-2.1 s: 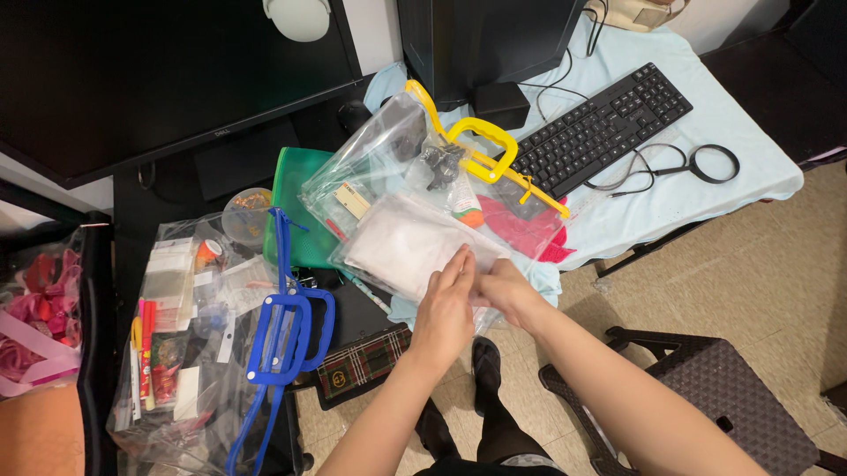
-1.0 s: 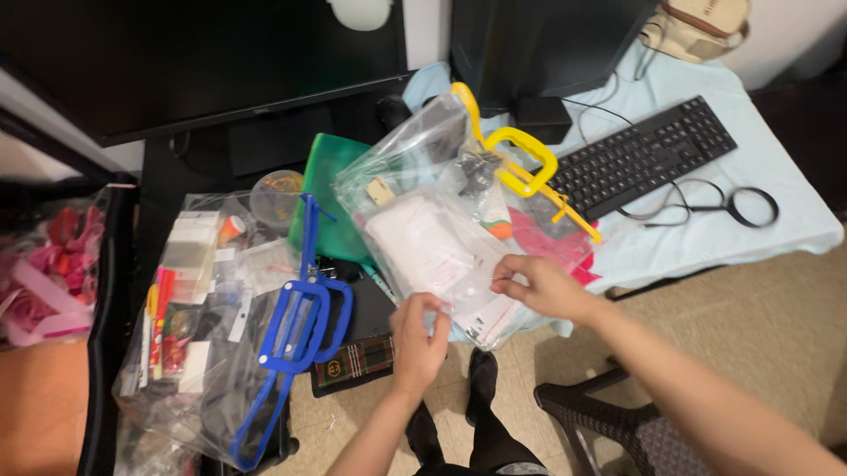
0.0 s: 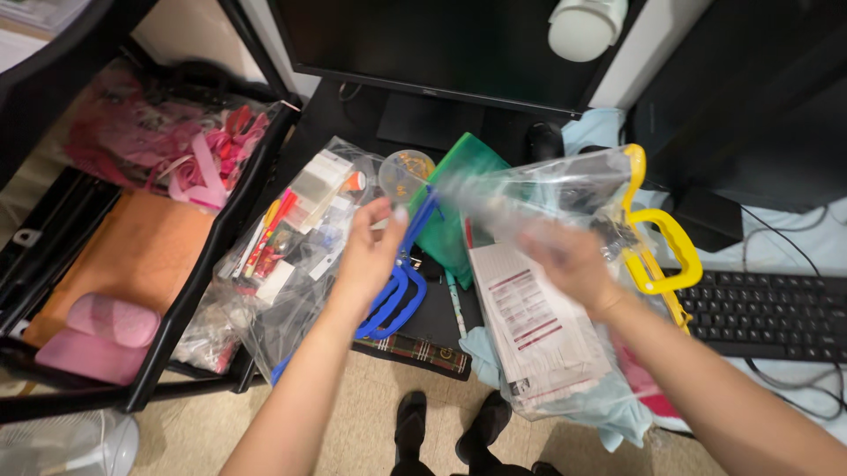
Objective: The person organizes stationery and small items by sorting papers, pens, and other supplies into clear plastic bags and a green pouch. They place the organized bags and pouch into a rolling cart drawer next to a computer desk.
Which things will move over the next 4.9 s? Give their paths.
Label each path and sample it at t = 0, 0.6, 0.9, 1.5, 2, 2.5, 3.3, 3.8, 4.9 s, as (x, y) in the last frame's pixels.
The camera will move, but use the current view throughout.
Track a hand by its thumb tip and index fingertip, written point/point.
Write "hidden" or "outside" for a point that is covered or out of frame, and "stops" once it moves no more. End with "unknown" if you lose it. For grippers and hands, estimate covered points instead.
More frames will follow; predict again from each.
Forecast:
clear plastic packet of white sheets and stickers: (510, 218) (486, 287) (423, 268) (301, 269) (296, 256) stops
clear bag with blue handles: (315, 258) (317, 255) (328, 267) (295, 272) (292, 267) (289, 264) (285, 262) (297, 259) (304, 264)
bunch of yellow, red and white pens: (265, 234) (265, 234) (265, 234) hidden hidden (315, 222) (308, 237) (296, 233) (546, 273)
left hand: (406, 222)/(393, 212) (349, 242)/(351, 230) (353, 221)/(358, 200) (240, 190)/(270, 182) (222, 190)/(247, 179) (195, 158)/(212, 178) (203, 162)/(231, 156) (198, 151)/(222, 152) (201, 156)/(222, 157)
right hand: (529, 244)/(518, 223) (504, 246)/(502, 238) (450, 234)/(449, 232) (302, 278)/(293, 262) (253, 264)/(235, 251) (281, 263)/(280, 258) (218, 227)/(214, 208) (307, 277)/(284, 265) (388, 261)/(405, 260)

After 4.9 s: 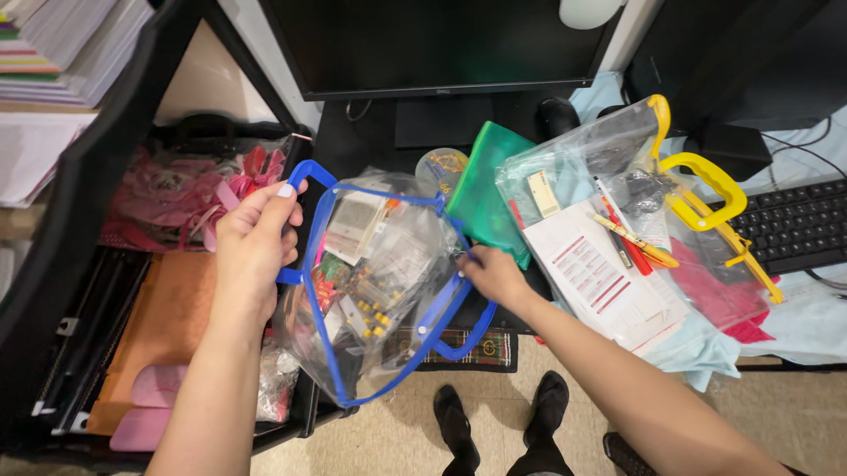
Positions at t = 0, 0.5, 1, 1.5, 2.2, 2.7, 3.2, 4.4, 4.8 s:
clear plastic packet of white sheets and stickers: (390, 271) (396, 285) (370, 287) (354, 277) (379, 295) hidden hidden (329, 264) (336, 277)
clear bag with blue handles: (375, 284) (392, 286) (403, 287) (379, 298) (373, 294) (360, 288) (362, 290) (336, 257) (364, 264)
short pink pencil: hidden hidden hidden hidden hidden hidden (364, 309) (595, 207) (595, 207)
left hand: (288, 191)/(305, 189) (344, 204)/(358, 196) (356, 214)/(368, 203) (293, 221)/(312, 211) (281, 224)/(299, 216) (252, 219)/(273, 211) (268, 213)/(289, 209) (264, 201)/(268, 196) (426, 267)/(393, 213)
right hand: (455, 263)/(467, 260) (422, 267)/(435, 275) (379, 264)/(388, 249) (368, 260)/(375, 234) (329, 287)/(337, 281) (328, 292)/(322, 288) (383, 315)/(369, 297) (401, 186)/(393, 174) (412, 215)/(402, 194)

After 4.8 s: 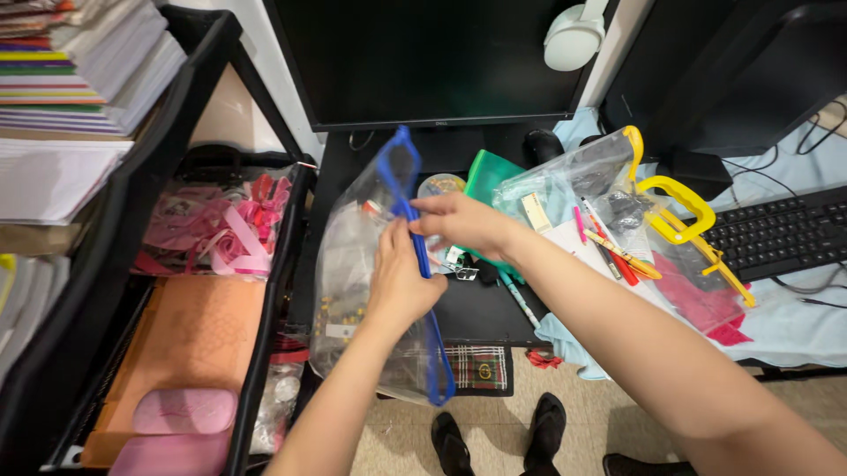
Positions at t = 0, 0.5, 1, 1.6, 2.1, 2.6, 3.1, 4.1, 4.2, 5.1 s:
clear plastic packet of white sheets and stickers: (347, 284) (349, 259) stops
clear bag with blue handles: (375, 271) (386, 266) (399, 268) (368, 261) stops
clear bag with yellow handles and papers: (611, 238) (611, 238) (611, 238) (611, 238) (611, 238) (611, 238) (620, 257) (654, 257) (658, 254) (658, 249)
green zip pouch: (490, 192) (490, 192) (490, 192) (490, 192) (490, 192) (490, 192) (490, 192) (490, 192) (490, 192) (514, 205)
bunch of yellow, red and white pens: (615, 254) (615, 254) (615, 254) (615, 254) (625, 246) (624, 260) (644, 233) (615, 223) (608, 231) (642, 268)
short pink pencil: (580, 225) (580, 225) (580, 225) (580, 225) (587, 228) (595, 228) (516, 231) (531, 219) (533, 214) (562, 211)
teal and white pen: (519, 299) (513, 271) (556, 263) (644, 227) (627, 232) (624, 237) (659, 219) (638, 217) (636, 216) (642, 231)
left hand: (432, 274)/(402, 224) (429, 276)/(425, 241) (501, 295)/(478, 229) (495, 299)/(473, 240) (583, 243)/(576, 227) (599, 244)/(580, 229) (523, 243)/(514, 237) (529, 224)/(534, 228) (528, 223)/(533, 223) (504, 221)/(503, 204)
right hand: (420, 226)/(410, 208) (510, 296)/(514, 281) (570, 281)/(563, 271) (640, 241)/(644, 225) (620, 262)/(634, 228) (623, 266)/(632, 251) (652, 246)/(650, 235) (620, 236)/(652, 198) (616, 241)/(651, 194) (545, 206)/(542, 214)

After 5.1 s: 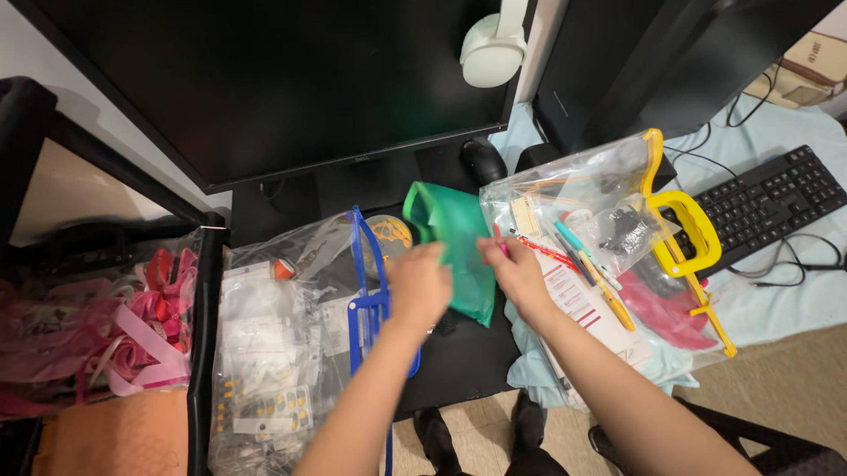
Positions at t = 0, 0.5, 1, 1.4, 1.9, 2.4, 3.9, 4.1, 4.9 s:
green zip pouch: (453, 249) (478, 270) (499, 279) (501, 277) (495, 282) (514, 283) (569, 275) stops
short pink pencil: (503, 247) (542, 250) (552, 264) (513, 269) (544, 263) (578, 257) (640, 278) (645, 269) (632, 273)
small clear bag of colored pencils: hidden hidden hidden hidden hidden (521, 254) (603, 286) (612, 282) (618, 286)
left hand: (445, 270)/(440, 252) (463, 276)/(449, 261) (460, 309)/(445, 255) (471, 309)/(488, 265) (471, 306)/(462, 271) (487, 291)/(481, 249) (604, 286)/(602, 287) (608, 278)/(600, 276) (611, 282)/(598, 280)
right hand: (485, 245)/(484, 250) (525, 253)/(525, 253) (531, 273)/(546, 250) (506, 275)/(503, 243) (496, 270)/(503, 262) (541, 250)/(535, 246) (614, 284)/(603, 287) (622, 274)/(616, 272) (652, 270)/(643, 260)

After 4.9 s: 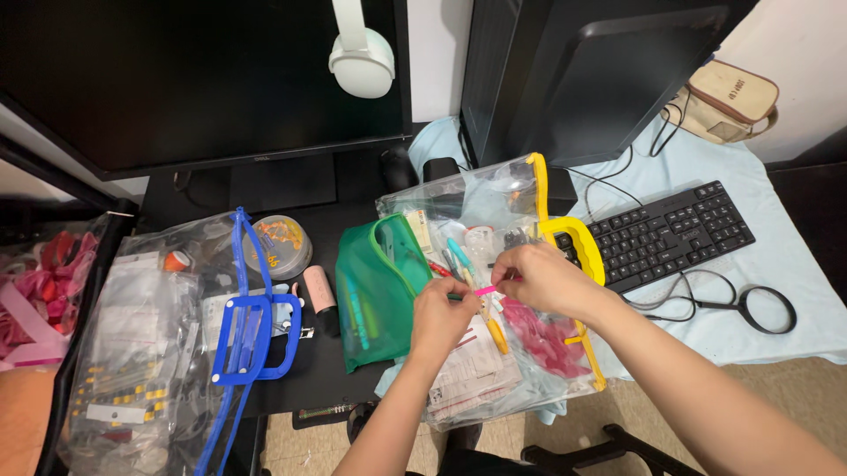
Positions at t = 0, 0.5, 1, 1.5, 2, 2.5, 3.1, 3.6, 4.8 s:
green zip pouch: (380, 288) (380, 288) (380, 288) (380, 288) (380, 288) (380, 288) (355, 310) (359, 299) (332, 305)
bunch of yellow, red and white pens: (486, 315) (486, 315) (486, 315) (486, 315) (486, 315) (486, 315) (486, 315) (472, 300) (429, 279)
short pink pencil: (486, 290) (468, 268) (459, 266) (449, 264) (439, 263) (457, 258) (395, 270) (352, 278) (334, 288)
teal and white pen: (462, 259) (462, 259) (462, 259) (462, 259) (462, 259) (462, 259) (462, 259) (468, 276) (424, 282)
small clear bag of colored pencils: (476, 301) (474, 294) (465, 277) (450, 254) (456, 264) (469, 264) (374, 299) (366, 280) (347, 288)
left hand: (472, 297)/(465, 294) (466, 282)/(464, 288) (463, 274)/(455, 282) (447, 253)/(447, 259) (453, 224)/(457, 224) (413, 239)/(398, 213) (331, 296)/(341, 240) (333, 286)/(340, 233) (295, 313)/(314, 252)
right hand: (504, 288)/(500, 278) (489, 280)/(473, 259) (477, 269)/(470, 251) (454, 295)/(455, 241) (483, 234)/(472, 230) (486, 232)/(481, 234) (372, 272)/(383, 251) (481, 317)/(494, 303) (433, 295)/(440, 278)

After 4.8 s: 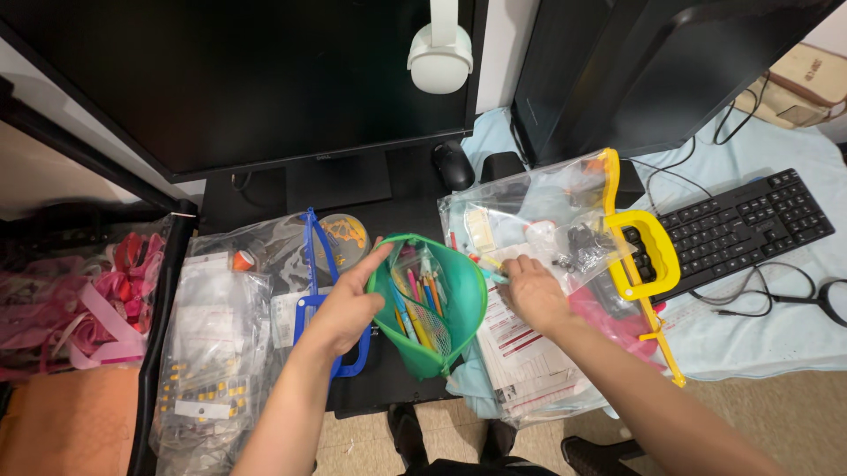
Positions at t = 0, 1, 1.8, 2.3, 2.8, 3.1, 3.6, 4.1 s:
bunch of yellow, red and white pens: (500, 272) (463, 309) (440, 311) (416, 277) (403, 275) (392, 286) (394, 296) hidden
teal and white pen: (492, 275) (436, 269) (413, 283) (409, 249) (392, 256) (384, 271) (393, 279) hidden
small clear bag of colored pencils: (426, 283) hidden (426, 260) hidden hidden hidden (420, 260) hidden
left hand: (377, 308)/(391, 247) (392, 297)/(396, 244) (394, 296)/(393, 237) (394, 289)/(392, 226) (383, 292)/(378, 234) (382, 298)/(372, 253) (393, 304)/(378, 252) (429, 264)/(409, 222)
right hand: (501, 288)/(508, 271) (448, 303)/(447, 306) (428, 306)/(431, 281) (409, 268)/(413, 221) (399, 269)/(403, 260) (403, 266)/(405, 262) (428, 288)/(417, 273) (456, 265)/(452, 239)

